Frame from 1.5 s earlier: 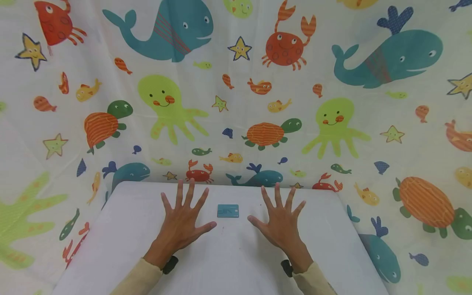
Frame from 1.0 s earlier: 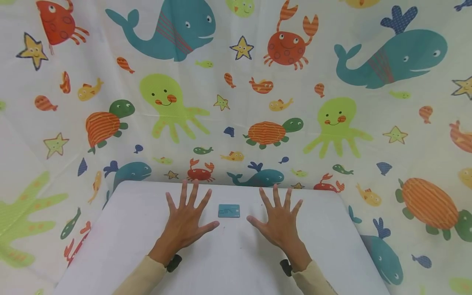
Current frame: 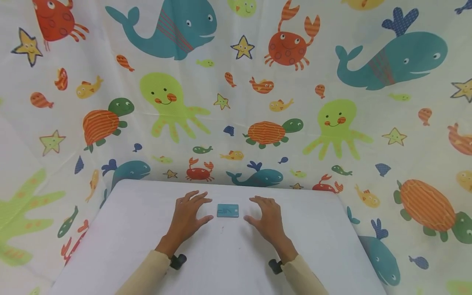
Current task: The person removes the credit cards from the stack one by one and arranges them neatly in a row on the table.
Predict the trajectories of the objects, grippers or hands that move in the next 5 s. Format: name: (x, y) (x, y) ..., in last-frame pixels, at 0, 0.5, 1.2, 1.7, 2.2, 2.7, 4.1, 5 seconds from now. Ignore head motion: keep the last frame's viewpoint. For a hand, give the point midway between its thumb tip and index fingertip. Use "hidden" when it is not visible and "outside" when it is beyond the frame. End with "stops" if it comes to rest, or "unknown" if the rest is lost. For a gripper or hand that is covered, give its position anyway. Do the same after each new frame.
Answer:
light blue credit card: (228, 211) (228, 211) (228, 210) (227, 210) (227, 210) (228, 209) (212, 216) (205, 218)
left hand: (207, 209) (211, 212) (214, 212) (215, 212) (216, 211) (217, 210) (198, 218) (190, 221)
right hand: (243, 208) (236, 210) (231, 211) (230, 211) (230, 211) (231, 211) (214, 217) (206, 220)

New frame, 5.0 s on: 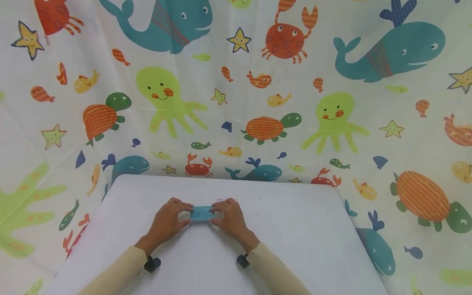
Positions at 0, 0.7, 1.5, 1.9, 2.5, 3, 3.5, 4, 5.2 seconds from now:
light blue credit card: (202, 213) (193, 215) (181, 218) (176, 221) (167, 225) (161, 227) (155, 230) (149, 235) (147, 237)
left hand: (188, 216) (179, 218) (167, 221) (163, 223) (154, 226) (149, 230) (142, 233) (136, 237) (134, 241)
right hand: (204, 215) (196, 216) (185, 220) (181, 222) (172, 225) (166, 228) (160, 232) (154, 235) (151, 241)

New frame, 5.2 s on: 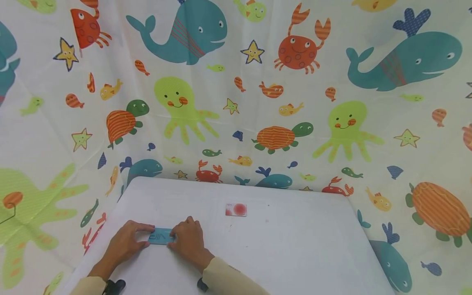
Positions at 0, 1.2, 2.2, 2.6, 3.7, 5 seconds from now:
left hand: (147, 240) (158, 226) (183, 217) (190, 215) (204, 213) (220, 211)
right hand: (163, 241) (180, 229) (204, 221) (210, 219) (229, 213) (240, 211)

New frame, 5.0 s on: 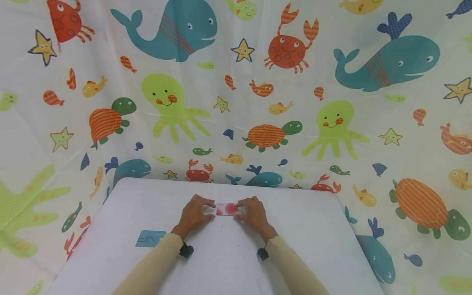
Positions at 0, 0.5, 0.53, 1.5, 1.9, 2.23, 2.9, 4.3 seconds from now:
white and red credit card: (226, 209) (228, 209) (228, 209) (227, 207) (227, 207) (226, 209) (220, 215) (207, 228)
left hand: (211, 212) (215, 212) (215, 212) (216, 209) (215, 209) (214, 211) (208, 217) (192, 230)
right hand: (231, 211) (229, 211) (229, 211) (229, 209) (229, 209) (228, 210) (223, 217) (209, 230)

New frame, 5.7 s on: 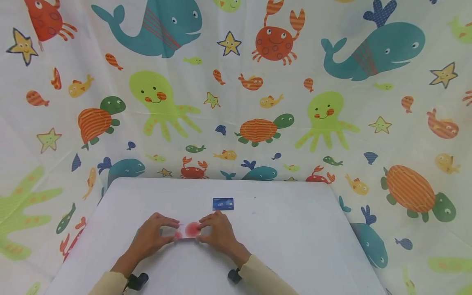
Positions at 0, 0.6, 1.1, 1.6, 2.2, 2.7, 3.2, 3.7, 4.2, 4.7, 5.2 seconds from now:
left hand: (173, 233) (167, 237) (164, 239) (165, 239) (165, 239) (166, 236) (172, 230) (180, 224) (186, 220) (195, 216) (201, 213)
right hand: (190, 233) (184, 236) (182, 238) (182, 238) (182, 238) (183, 238) (193, 230) (202, 223) (209, 219) (217, 215) (224, 210)

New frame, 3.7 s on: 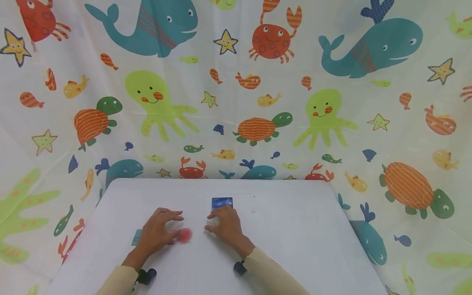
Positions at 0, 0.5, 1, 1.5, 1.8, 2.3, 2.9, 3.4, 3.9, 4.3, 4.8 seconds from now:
left hand: (178, 224) (185, 220) (194, 216) (200, 212) (202, 210) (205, 208) (210, 207) stops
right hand: (201, 223) (208, 219) (216, 215) (222, 210) (225, 208) (226, 206) stops

